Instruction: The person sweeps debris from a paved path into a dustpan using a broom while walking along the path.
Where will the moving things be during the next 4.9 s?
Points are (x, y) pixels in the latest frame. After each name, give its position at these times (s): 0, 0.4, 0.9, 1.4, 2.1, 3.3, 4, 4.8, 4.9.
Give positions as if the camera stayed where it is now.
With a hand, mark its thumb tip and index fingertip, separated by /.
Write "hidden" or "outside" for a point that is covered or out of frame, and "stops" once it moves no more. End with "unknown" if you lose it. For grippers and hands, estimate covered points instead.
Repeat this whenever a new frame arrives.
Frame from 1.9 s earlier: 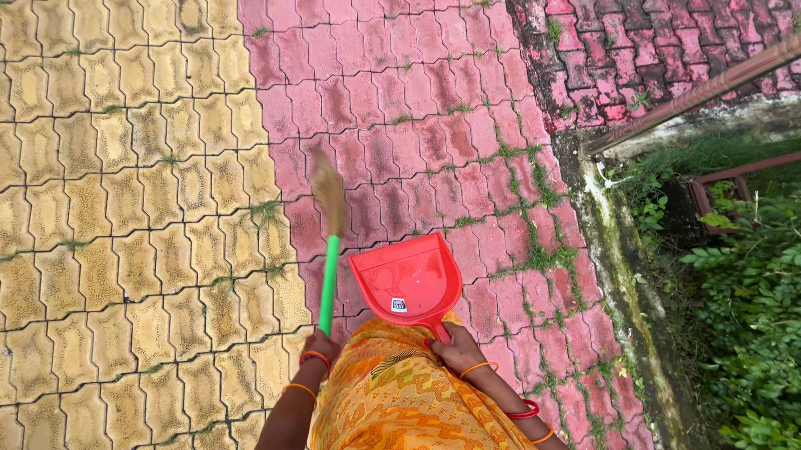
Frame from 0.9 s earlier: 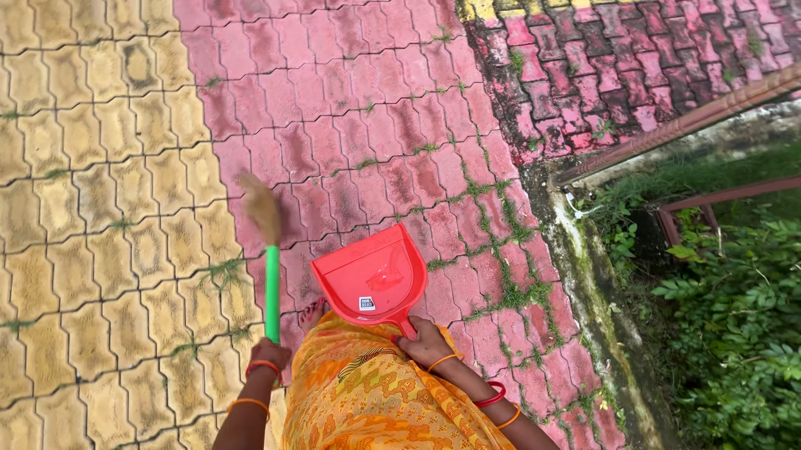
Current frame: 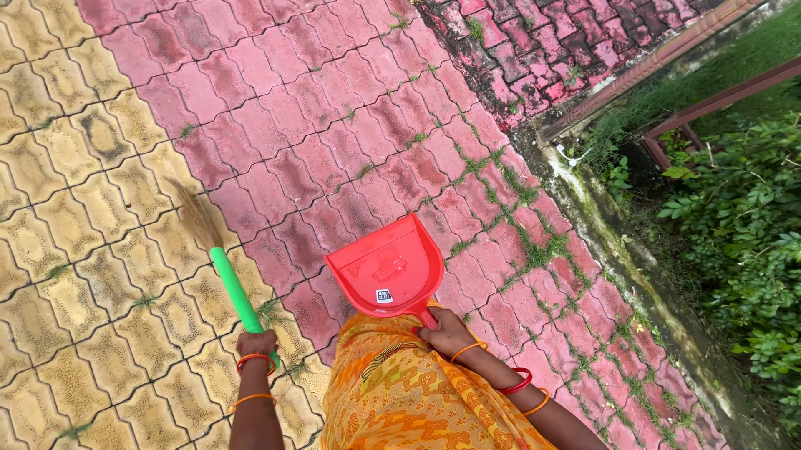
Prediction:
grass broom with green handle: (225, 267) (366, 270) (272, 204) (380, 192) (263, 94) (287, 40) outside (367, 9) outside
red plastic dustpan: (388, 269) (369, 273) (371, 222) (395, 170) (380, 108) (371, 35) (393, 3) outside outside
left hand: (273, 332)/(271, 340) (359, 352)/(343, 349) (302, 296)/(295, 302) (368, 259)/(354, 255) (277, 179)/(269, 185) (298, 103)/(289, 106) (290, 57)/(279, 49) (307, 10)/(305, 10) (300, 3)/outside
right hand: (415, 331)/(415, 322) (403, 329)/(405, 321) (404, 276)/(403, 269) (423, 224)/(423, 219) (390, 160)/(392, 159) (384, 82)/(385, 84) (399, 42)/(402, 48) outside outside

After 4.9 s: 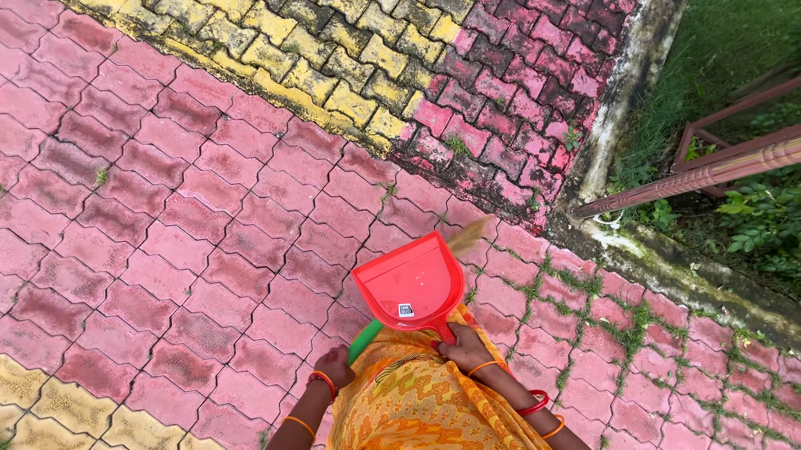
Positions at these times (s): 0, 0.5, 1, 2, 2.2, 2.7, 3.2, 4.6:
grass broom with green handle: (408, 295) (319, 196) (432, 218) (365, 117) (322, 70) (369, 65) (396, 28) outside
red plastic dustpan: (411, 283) (411, 225) (426, 195) (396, 108) (401, 100) (420, 42) (435, 37) outside
left hand: (357, 359)/(349, 337) (345, 268)/(333, 270) (392, 276)/(380, 260) (307, 165)/(301, 153) (288, 143)/(278, 134) (351, 122)/(341, 118) (353, 86)/(339, 80) outside
right hand: (433, 344)/(435, 331) (441, 282)/(438, 273) (455, 246)/(452, 240) (406, 154)/(407, 156) (409, 144)/(411, 149) (434, 89)/(434, 93) (450, 80)/(450, 86) (435, 15)/(438, 27)

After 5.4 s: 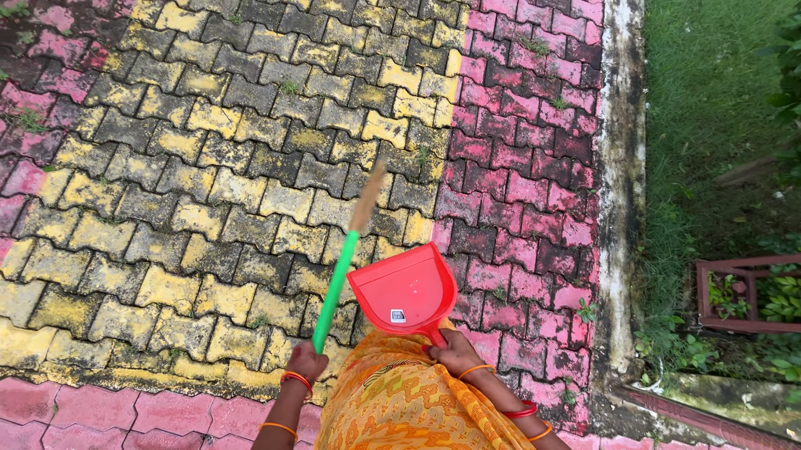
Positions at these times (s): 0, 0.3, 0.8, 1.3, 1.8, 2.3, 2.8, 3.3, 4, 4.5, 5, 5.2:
grass broom with green handle: (345, 255) (294, 229) (415, 234) (289, 159) (381, 178) (261, 57) (391, 128) (310, 38) (444, 97) outside (381, 25) (386, 24)
red plastic dustpan: (404, 290) (405, 239) (416, 213) (425, 181) (377, 134) (378, 127) (387, 78) (421, 77) (434, 63) (423, 34) (405, 13) (399, 9)
left hand: (327, 352)/(315, 343) (326, 293)/(323, 299) (380, 295)/(369, 290) (314, 223)/(306, 232) (319, 219)/(317, 213) (273, 127)/(264, 129) (363, 162)/(352, 159) (316, 110)/(302, 108) (396, 120)/(391, 115) (322, 33)/(316, 40) (358, 62)/(349, 66) (341, 56)/(338, 57)
right hand: (425, 348)/(427, 342) (431, 294)/(432, 288) (444, 263)/(443, 260) (438, 233)/(439, 232) (386, 183)/(391, 183) (383, 175)/(388, 176) (401, 124)/(403, 125) (438, 121)/(438, 123) (443, 101)/(445, 109) (427, 70)/(431, 76) (409, 45)/(414, 55) (406, 39)/(410, 49)

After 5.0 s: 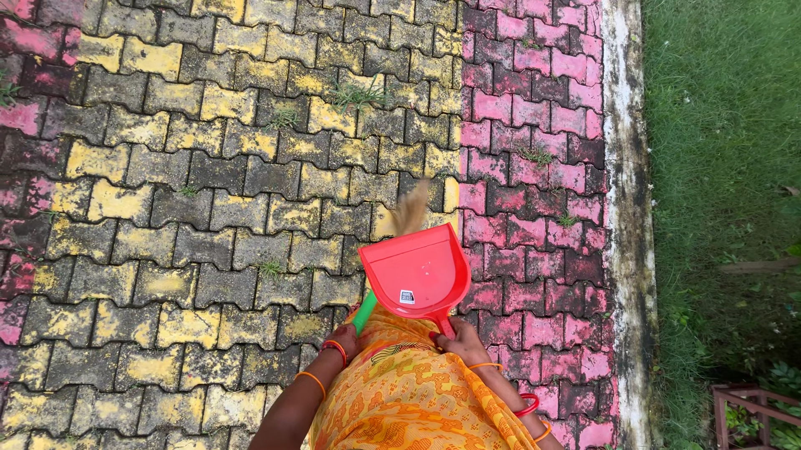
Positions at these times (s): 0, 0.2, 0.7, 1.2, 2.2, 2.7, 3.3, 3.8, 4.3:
grass broom with green handle: (386, 265) (392, 265) (307, 202) (460, 219) (446, 154) (351, 65) (427, 101) (374, 35) (485, 93)
red plastic dustpan: (417, 271) (409, 267) (425, 224) (453, 205) (470, 160) (453, 131) (440, 95) (467, 45) (493, 25)
left hand: (368, 335)/(356, 329) (348, 335)/(342, 326) (338, 267)/(324, 266) (422, 277)/(411, 263) (403, 209)/(391, 203) (371, 130)/(365, 132) (377, 153)/(368, 151) (390, 98)/(381, 100) (448, 119)/(432, 115)
right hand: (433, 337)/(437, 332) (428, 330)/(430, 322) (450, 283)/(449, 277) (476, 262)/(473, 258) (484, 212)/(483, 212) (464, 179)/(464, 181) (453, 140)/(450, 143) (488, 91)/(486, 93) (514, 71)/(509, 73)

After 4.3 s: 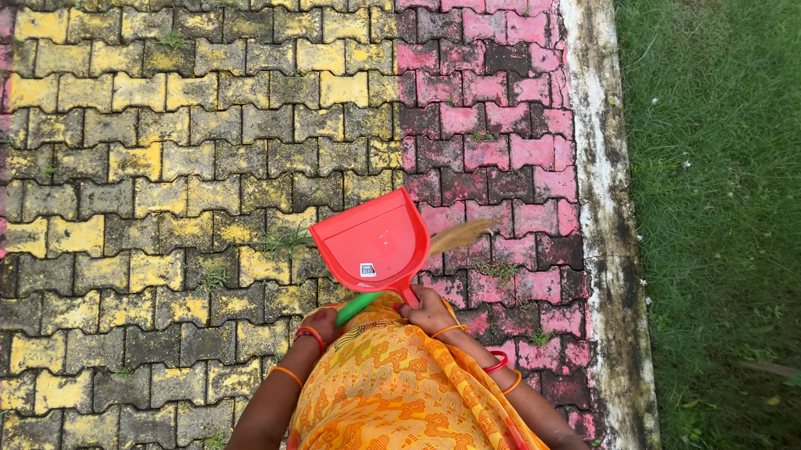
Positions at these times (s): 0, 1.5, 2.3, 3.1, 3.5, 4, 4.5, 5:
grass broom with green handle: (398, 275) (226, 135) (329, 166) (323, 104) (334, 87) (240, 42) (318, 46) outside
red plastic dustpan: (373, 243) (363, 184) (324, 136) (312, 62) (325, 46) (349, 31) outside outside
left hand: (350, 325)/(335, 315) (245, 223)/(235, 227) (270, 225)/(270, 216) (307, 173)/(293, 173) (299, 152)/(284, 155) (261, 104)/(257, 109) (254, 98)/(249, 95) (176, 39)/(171, 43)
right hand: (397, 308)/(399, 297) (381, 242)/(384, 236) (339, 193)/(348, 190) (341, 114)/(346, 112) (360, 98)/(362, 98) (366, 81)/(372, 87) (311, 36)/(320, 41) (297, 32)/(307, 40)

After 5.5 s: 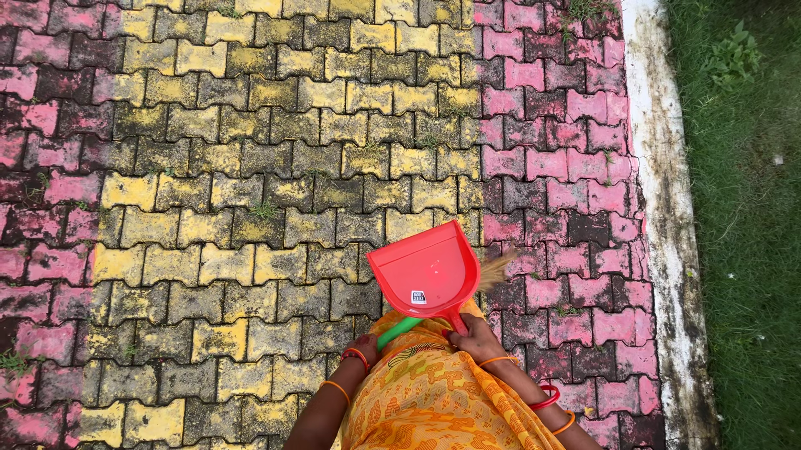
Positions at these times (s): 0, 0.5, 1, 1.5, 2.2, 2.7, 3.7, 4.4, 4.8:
grass broom with green handle: (438, 305) (307, 182) (452, 211) (352, 133) (439, 143) (322, 53) (344, 9) (449, 18) outside
red plastic dustpan: (424, 270) (420, 230) (461, 194) (461, 174) (442, 112) (446, 97) (459, 9) outside outside
left hand: (383, 346)/(377, 338) (325, 275)/(317, 276) (442, 272)/(422, 265) (358, 226)/(347, 229) (388, 190)/(383, 181) (341, 124)/(337, 127) (366, 72)/(359, 83) (410, 58)/(393, 58) (349, 2)/(344, 11)
right hand: (445, 334)/(447, 325) (451, 291)/(450, 282) (486, 250)/(485, 246) (488, 227)/(487, 226) (462, 161)/(462, 160) (457, 145)/(459, 148) (488, 52)/(489, 58) (480, 10)/(478, 17) outside/(475, 8)

